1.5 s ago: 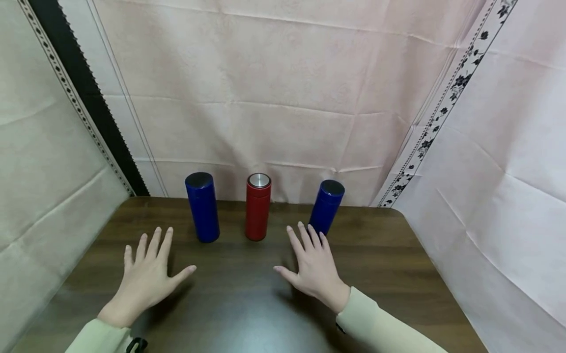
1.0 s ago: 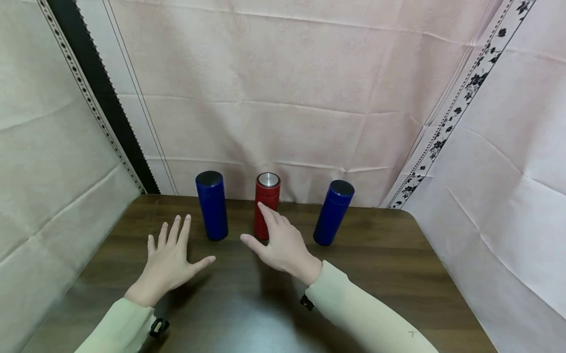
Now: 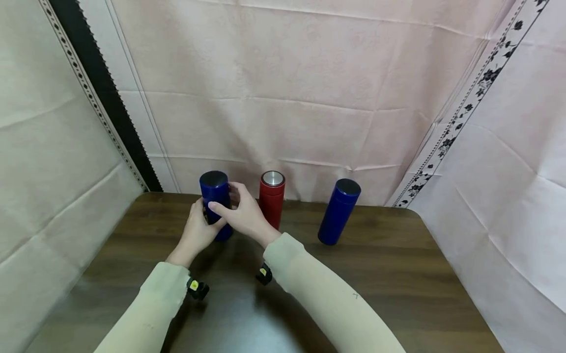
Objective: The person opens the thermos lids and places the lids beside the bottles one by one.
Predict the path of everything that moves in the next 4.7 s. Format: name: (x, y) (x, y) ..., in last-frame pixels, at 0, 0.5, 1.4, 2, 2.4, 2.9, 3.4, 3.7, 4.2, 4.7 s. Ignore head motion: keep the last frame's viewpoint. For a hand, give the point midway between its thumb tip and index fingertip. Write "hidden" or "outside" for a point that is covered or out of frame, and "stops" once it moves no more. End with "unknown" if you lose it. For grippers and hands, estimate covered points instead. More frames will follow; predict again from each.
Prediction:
blue thermos bottle: (219, 212) (227, 229) (245, 253) (226, 251) (231, 256) (242, 258) (246, 253) (245, 247) (240, 250) (238, 252)
blue thermos lid: (214, 181) (223, 199) (273, 235) (278, 240) (282, 243) (290, 242) (292, 238) (292, 234) (291, 240) (290, 241)
left hand: (216, 205) (226, 219) (248, 251) (249, 247) (251, 254) (258, 254) (264, 251) (262, 243) (260, 249) (259, 250)
right hand: (217, 192) (227, 208) (272, 241) (272, 235) (273, 241) (279, 241) (283, 238) (284, 233) (286, 236) (286, 237)

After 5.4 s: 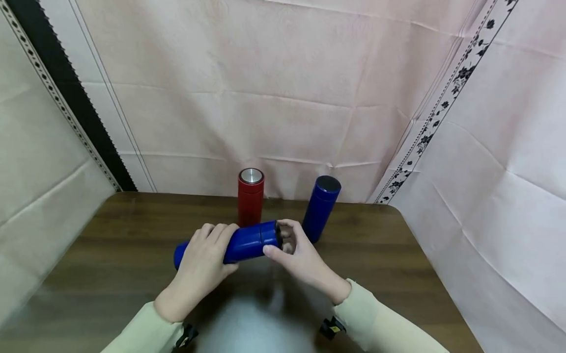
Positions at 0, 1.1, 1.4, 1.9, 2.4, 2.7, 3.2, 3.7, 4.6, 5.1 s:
blue thermos bottle: (218, 248) (221, 258) (220, 257) (217, 254) (218, 257) (218, 260) (218, 258) stops
blue thermos lid: (271, 236) (274, 250) (274, 250) (269, 248) (270, 251) (270, 252) (272, 251) (271, 254) (271, 254) (267, 254)
right hand: (270, 235) (268, 249) (270, 247) (269, 246) (267, 252) (267, 250) (269, 247) (266, 255) (266, 249) (262, 251)

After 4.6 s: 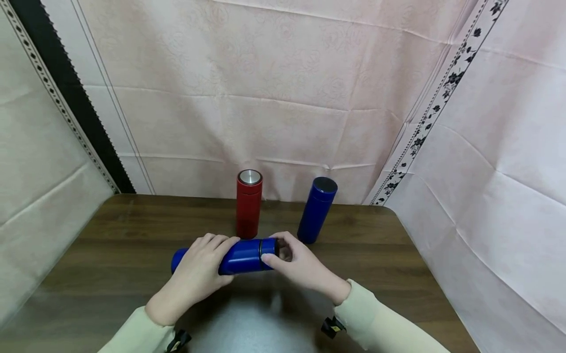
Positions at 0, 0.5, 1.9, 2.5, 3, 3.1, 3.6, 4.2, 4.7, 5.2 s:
blue thermos bottle: (217, 258) (213, 257) (213, 259) (210, 255) (203, 236) (202, 231) (191, 214) (188, 207) stops
blue thermos lid: (270, 252) (265, 252) (268, 257) (275, 254) (269, 255) (263, 256) (236, 259) (222, 263) (212, 263) (211, 263)
left hand: (237, 258) (233, 256) (234, 259) (222, 254) (210, 231) (206, 224) (191, 205) (185, 202) (183, 200) (184, 207)
right hand: (265, 248) (261, 249) (260, 258) (264, 253) (261, 252) (257, 253) (232, 257) (216, 261) (207, 264) (207, 265)

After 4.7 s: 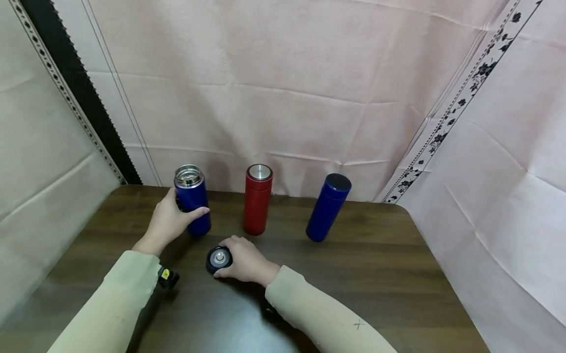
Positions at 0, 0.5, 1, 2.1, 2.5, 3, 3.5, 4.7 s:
blue thermos lid: (219, 260) (219, 264) (226, 277) stops
red thermos bottle: (256, 208) (256, 208) (256, 208) (256, 208) (256, 208) (256, 208) (256, 209) (244, 220)
red thermos lid with silver top: (259, 176) (259, 176) (259, 176) (259, 176) (259, 176) (259, 176) (258, 176) (275, 204)
left hand: (190, 195) (191, 202) (184, 210) (201, 217) (220, 214) (244, 205) (249, 204) (249, 220)
right hand: (214, 260) (214, 262) (237, 250) (273, 213) (276, 199) (269, 182) (256, 176) (278, 210)

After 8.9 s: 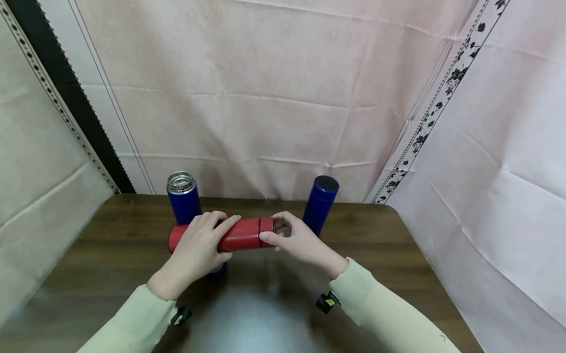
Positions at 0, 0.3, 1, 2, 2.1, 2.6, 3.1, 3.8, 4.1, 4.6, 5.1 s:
red thermos lid with silver top: (267, 230) (269, 233) (270, 237) (270, 239) stops
right hand: (264, 229) (264, 233) (268, 238) (269, 239) (269, 240) (267, 243) (270, 236) (267, 242) (268, 241) (270, 238) (268, 244)

